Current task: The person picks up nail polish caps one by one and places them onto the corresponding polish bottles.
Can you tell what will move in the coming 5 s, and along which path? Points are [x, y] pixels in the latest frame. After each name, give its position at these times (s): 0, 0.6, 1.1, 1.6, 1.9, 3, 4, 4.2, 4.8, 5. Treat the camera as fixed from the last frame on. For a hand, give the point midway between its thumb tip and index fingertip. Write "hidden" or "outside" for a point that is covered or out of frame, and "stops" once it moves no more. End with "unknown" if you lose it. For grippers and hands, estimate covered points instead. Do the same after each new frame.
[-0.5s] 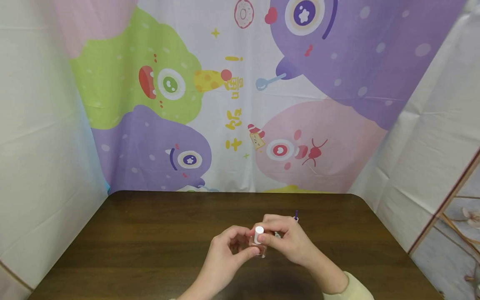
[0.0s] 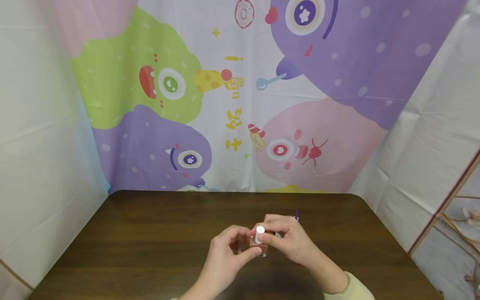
dusty pink nail polish bottle: [259, 247] [257, 243] [244, 227] [224, 214] [214, 206] [201, 201] [203, 211] [204, 213] stops
white cap of the pink polish: [259, 234] [258, 230] [243, 217] [223, 205] [213, 198] [201, 193] [202, 204] [203, 205] stops
left hand: [256, 238] [253, 234] [240, 221] [222, 208] [212, 201] [200, 196] [202, 207] stops
right hand: [252, 232] [253, 224] [269, 204] [285, 197] [292, 198] [301, 214] [294, 231] [292, 234] [290, 237] [290, 237]

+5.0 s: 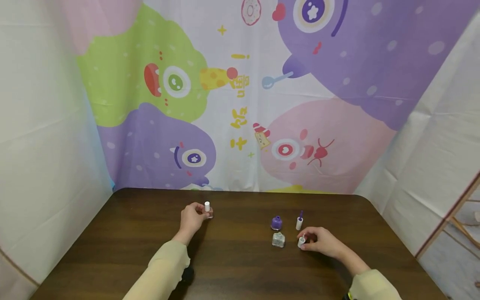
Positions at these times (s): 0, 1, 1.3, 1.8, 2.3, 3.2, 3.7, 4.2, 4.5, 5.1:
left hand: [206, 209] [219, 201] [232, 205] [251, 214] [264, 220] [273, 231] [273, 233] [273, 234] [271, 234] [266, 233]

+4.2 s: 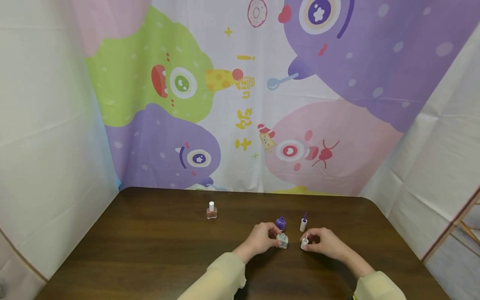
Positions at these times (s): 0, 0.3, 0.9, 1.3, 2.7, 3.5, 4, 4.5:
silver nail polish bottle: [282, 242] [280, 242] [276, 241] [270, 237] [254, 221] [248, 222] [246, 224] [250, 229]
white brush cap of the silver polish: [305, 243] [304, 243] [306, 239] [307, 237] [311, 213] [307, 207] [302, 204] [297, 201]
left hand: [277, 234] [275, 234] [270, 234] [266, 230] [250, 216] [245, 216] [243, 219] [246, 223]
right hand: [297, 239] [297, 239] [298, 235] [300, 234] [306, 212] [301, 206] [296, 204] [292, 201]

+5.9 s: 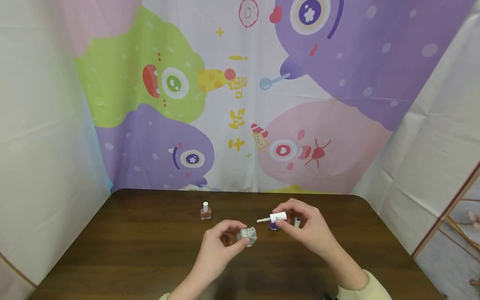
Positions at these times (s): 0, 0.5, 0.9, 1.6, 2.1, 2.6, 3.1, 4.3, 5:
silver nail polish bottle: [247, 237] [246, 238] [246, 239] [248, 240] [250, 241] [250, 241] [252, 241] [257, 241] [260, 238]
white brush cap of the silver polish: [278, 217] [276, 222] [274, 224] [270, 228] [267, 231] [265, 232] [265, 231] [264, 228] [265, 224]
left hand: [246, 230] [246, 231] [247, 230] [249, 232] [251, 232] [252, 233] [253, 233] [254, 232] [256, 229]
right hand: [272, 215] [269, 219] [267, 221] [263, 226] [261, 229] [260, 230] [259, 230] [259, 228] [260, 225]

